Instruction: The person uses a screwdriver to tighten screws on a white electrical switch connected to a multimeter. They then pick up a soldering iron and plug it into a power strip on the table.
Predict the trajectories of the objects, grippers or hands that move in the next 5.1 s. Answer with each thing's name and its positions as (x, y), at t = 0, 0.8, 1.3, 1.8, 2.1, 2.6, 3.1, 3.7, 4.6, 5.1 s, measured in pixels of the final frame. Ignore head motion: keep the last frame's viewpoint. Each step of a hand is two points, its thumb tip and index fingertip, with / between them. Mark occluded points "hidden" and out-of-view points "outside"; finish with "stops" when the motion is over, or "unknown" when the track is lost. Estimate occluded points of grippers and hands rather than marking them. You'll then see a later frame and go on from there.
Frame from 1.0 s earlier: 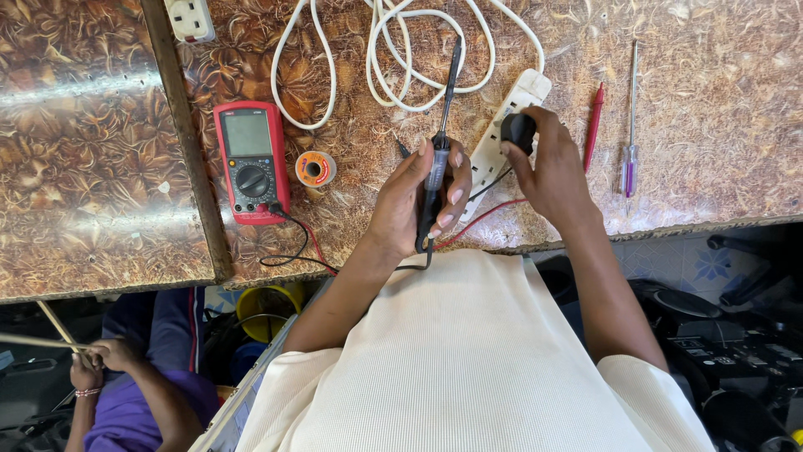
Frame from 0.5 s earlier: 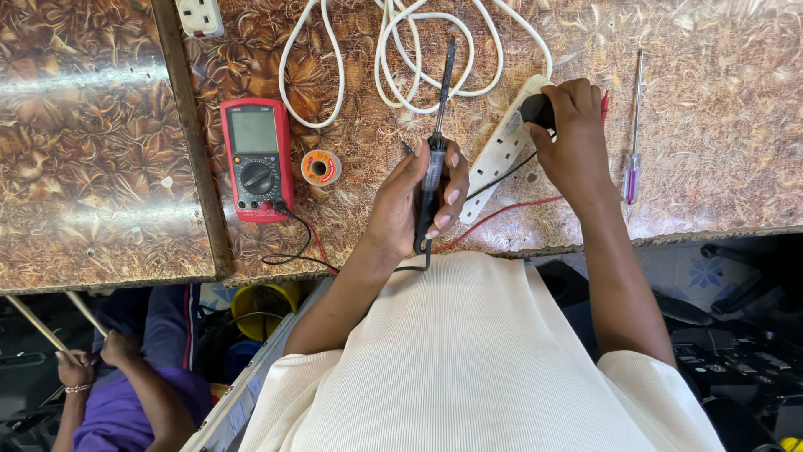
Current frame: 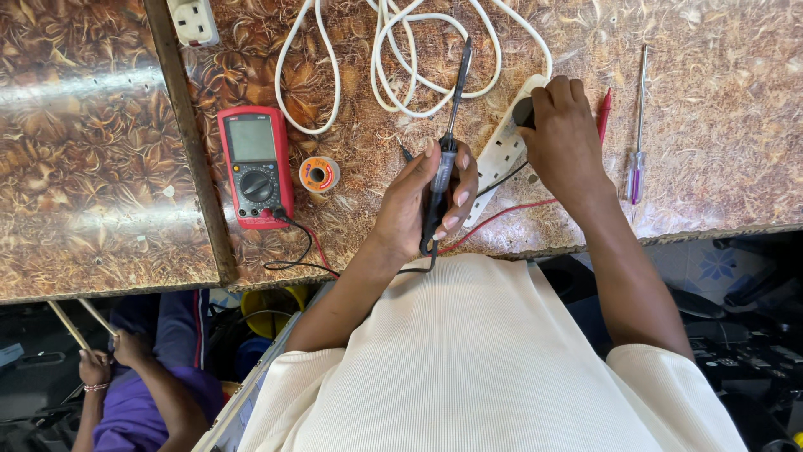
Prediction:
black soldering iron: (445, 152) (460, 171) (456, 173) (445, 144) (452, 139) (438, 159) (432, 161) (423, 157) (440, 155) (439, 157)
left hand: (435, 150)/(464, 177) (449, 172)/(478, 199) (445, 178)/(472, 205) (433, 140)/(465, 164) (440, 134)/(472, 161) (424, 154)/(458, 180) (419, 165)/(450, 188) (411, 153)/(446, 177) (423, 153)/(464, 178) (423, 154)/(464, 180)
right hand: (520, 141)/(537, 113) (515, 137)/(536, 97) (515, 137)/(541, 98) (515, 128)/(523, 123) (517, 129)/(525, 124) (551, 114)/(555, 115) (521, 85)/(526, 125) (523, 141)/(543, 102) stops

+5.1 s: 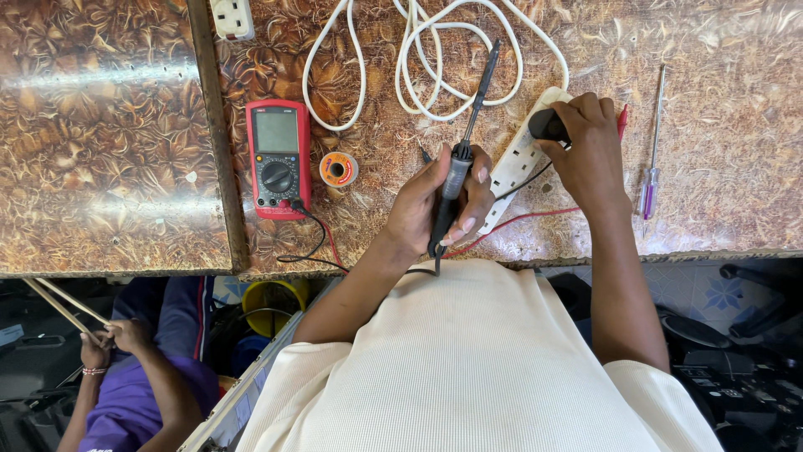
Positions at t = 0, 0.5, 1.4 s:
left hand: (445, 154)/(483, 181) (443, 157)/(479, 185) (429, 160)/(467, 186)

